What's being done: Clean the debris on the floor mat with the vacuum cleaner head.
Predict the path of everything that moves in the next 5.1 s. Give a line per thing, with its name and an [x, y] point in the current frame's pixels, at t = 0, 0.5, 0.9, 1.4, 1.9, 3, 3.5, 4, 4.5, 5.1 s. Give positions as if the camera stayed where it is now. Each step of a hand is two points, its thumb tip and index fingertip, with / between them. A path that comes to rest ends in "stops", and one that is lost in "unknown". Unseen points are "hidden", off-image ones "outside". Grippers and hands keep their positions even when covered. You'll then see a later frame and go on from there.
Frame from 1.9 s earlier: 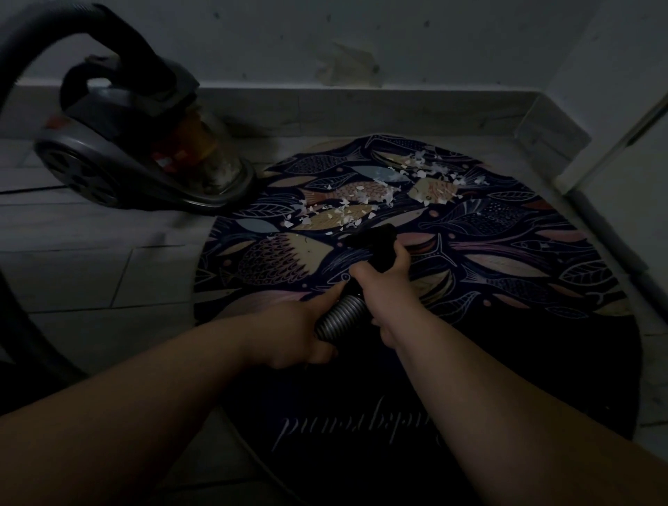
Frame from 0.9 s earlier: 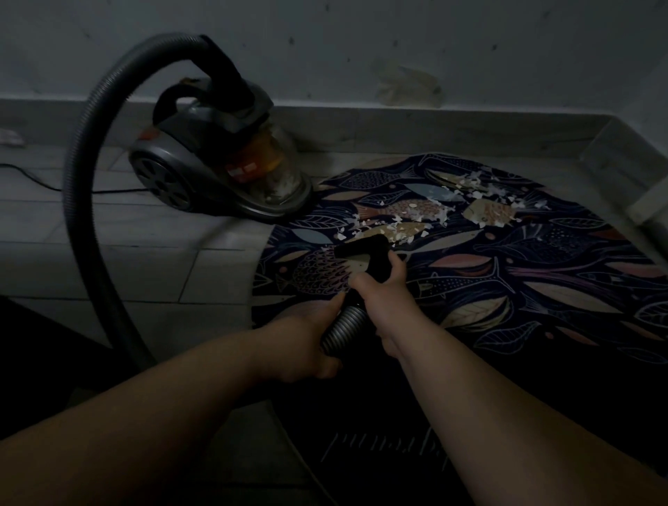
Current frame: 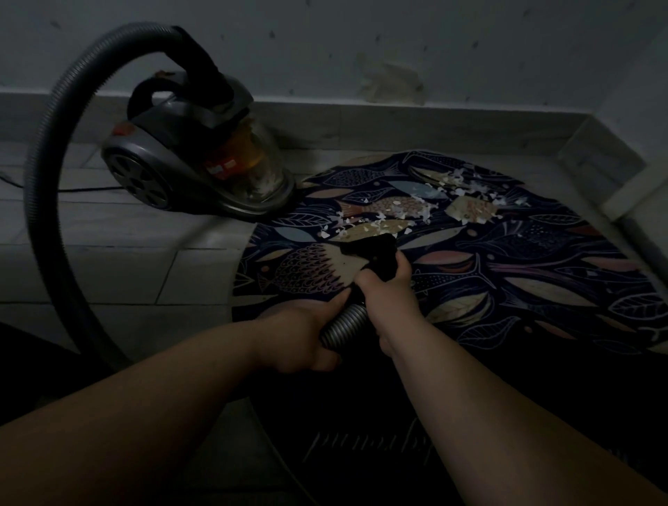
black vacuum cleaner head with ribbed hose: [380, 258] [427, 263] [434, 263] [407, 255] [363, 245] [380, 247] [428, 251] [450, 249] [433, 245] [369, 233]
left hand: [347, 370]/[355, 280] [384, 365]/[390, 284] [389, 359]/[394, 282] [369, 357]/[373, 275] [331, 344]/[333, 268] [349, 349]/[351, 271] [390, 349]/[394, 274] [417, 343]/[419, 270] [402, 334]/[398, 265] [343, 330]/[338, 260]
right hand: [359, 271]/[397, 251] [400, 276]/[440, 256] [406, 278]/[448, 259] [380, 269]/[420, 250] [344, 262]/[379, 240] [363, 261]/[397, 243] [407, 265]/[443, 249] [426, 264]/[461, 250] [411, 260]/[447, 244] [348, 250]/[383, 230]

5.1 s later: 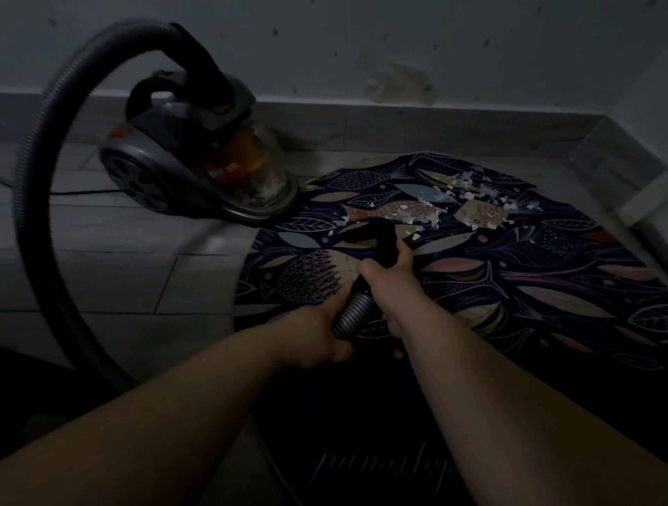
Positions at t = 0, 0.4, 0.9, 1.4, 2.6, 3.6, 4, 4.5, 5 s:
black vacuum cleaner head with ribbed hose: [382, 244] [348, 239] [397, 243] [461, 254] [478, 246] [430, 239] [423, 238] [426, 232] [379, 216]
left hand: [355, 350]/[349, 272] [324, 340]/[318, 264] [368, 345]/[363, 271] [429, 354]/[425, 280] [448, 341]/[441, 267] [411, 335]/[401, 264] [400, 329]/[393, 261] [397, 321]/[391, 257] [361, 304]/[353, 242]
right hand: [360, 262]/[397, 240] [324, 254]/[362, 231] [376, 258]/[409, 241] [437, 268]/[472, 255] [453, 260]/[479, 247] [409, 255]/[434, 240] [403, 251]/[429, 238] [407, 244]/[435, 231] [361, 229]/[388, 215]

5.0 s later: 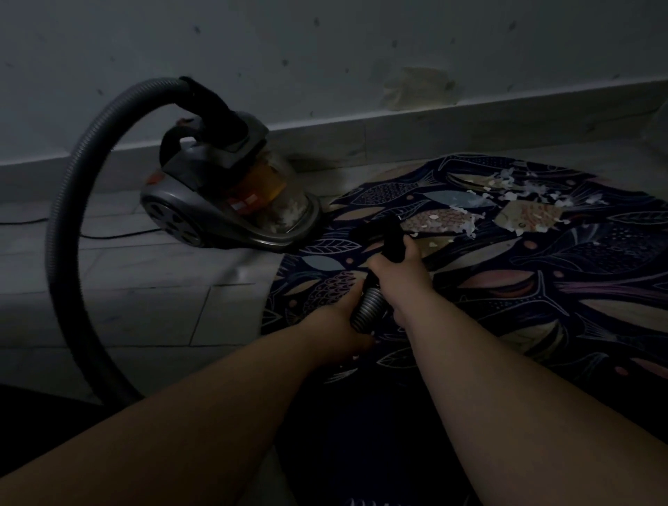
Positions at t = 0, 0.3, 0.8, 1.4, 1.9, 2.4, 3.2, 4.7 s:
black vacuum cleaner head with ribbed hose: [390, 239] [410, 245] [500, 253] [592, 258] [586, 252] [521, 241] [548, 248] outside
left hand: [373, 339]/[363, 269] [404, 346]/[383, 278] [500, 366]/[476, 285] [573, 377]/[549, 291] [563, 363]/[547, 280] [512, 349]/[489, 272] [533, 357]/[513, 277] outside
right hand: [372, 254]/[404, 235] [396, 258]/[424, 238] [485, 269]/[511, 251] [571, 275]/[603, 257] [559, 267]/[594, 250] [499, 256]/[528, 239] [523, 263]/[552, 247] outside

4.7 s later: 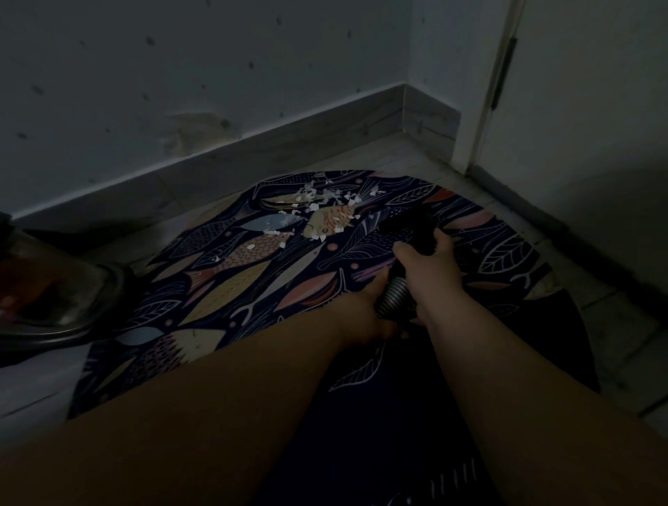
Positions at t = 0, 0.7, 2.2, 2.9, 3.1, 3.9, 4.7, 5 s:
black vacuum cleaner head with ribbed hose: [415, 230] [373, 230] [293, 252] [357, 245] [376, 243] [402, 220] [368, 202] [351, 211]
left hand: [401, 323]/[383, 258] [365, 327]/[346, 265] [294, 356]/[275, 286] [351, 351]/[333, 277] [368, 349]/[349, 276] [389, 306]/[371, 247] [359, 285]/[341, 227] [340, 296]/[323, 238]
right hand: [397, 241]/[434, 228] [363, 241]/[395, 222] [289, 263]/[320, 241] [350, 256]/[382, 237] [367, 257]/[400, 237] [393, 231]/[419, 222] [359, 216]/[383, 210] [341, 222]/[372, 211]

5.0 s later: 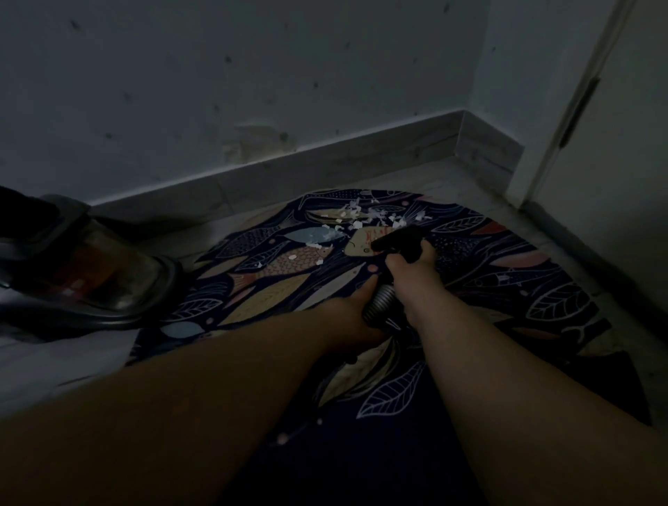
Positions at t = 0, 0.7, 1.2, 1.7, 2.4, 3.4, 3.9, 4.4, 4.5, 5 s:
black vacuum cleaner head with ribbed hose: [404, 243] [308, 266] [253, 260] [209, 257] [222, 259] [321, 256] [284, 245] [242, 242] [233, 243] [186, 246]
left hand: [386, 330]/[373, 267] [267, 359]/[273, 286] [211, 351]/[219, 288] [181, 346]/[187, 281] [191, 355]/[201, 286] [281, 346]/[288, 285] [252, 336]/[258, 274] [213, 329]/[220, 270] [205, 328]/[209, 269] [164, 325]/[164, 269]
right hand: [392, 253]/[423, 243] [300, 277]/[342, 259] [248, 272]/[292, 257] [208, 268]/[249, 247] [227, 274]/[263, 253] [317, 268]/[357, 259] [278, 260]/[316, 245] [246, 258]/[280, 243] [236, 258]/[270, 243] [192, 257]/[226, 242]

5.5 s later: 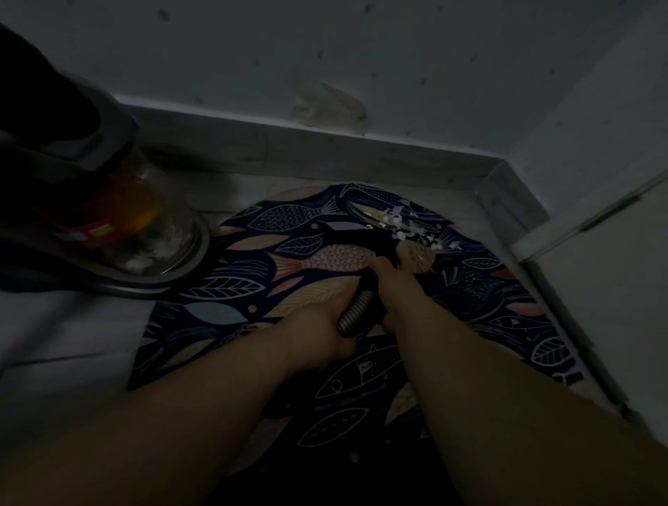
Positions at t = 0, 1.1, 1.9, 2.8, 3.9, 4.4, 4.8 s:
black vacuum cleaner head with ribbed hose: [380, 245] [482, 290] [550, 317] [517, 296] [519, 292] [572, 319] [595, 330]
left hand: [355, 344]/[350, 272] [467, 373]/[470, 305] [526, 392]/[531, 328] [494, 372]/[489, 310] [502, 370]/[495, 309] [549, 395]/[547, 333] [566, 398]/[563, 337]
right hand: [372, 259]/[396, 256] [467, 297]/[477, 288] [533, 322]/[543, 318] [497, 301]/[510, 297] [503, 298]/[510, 295] [553, 323]/[562, 322] [576, 331]/[582, 331]

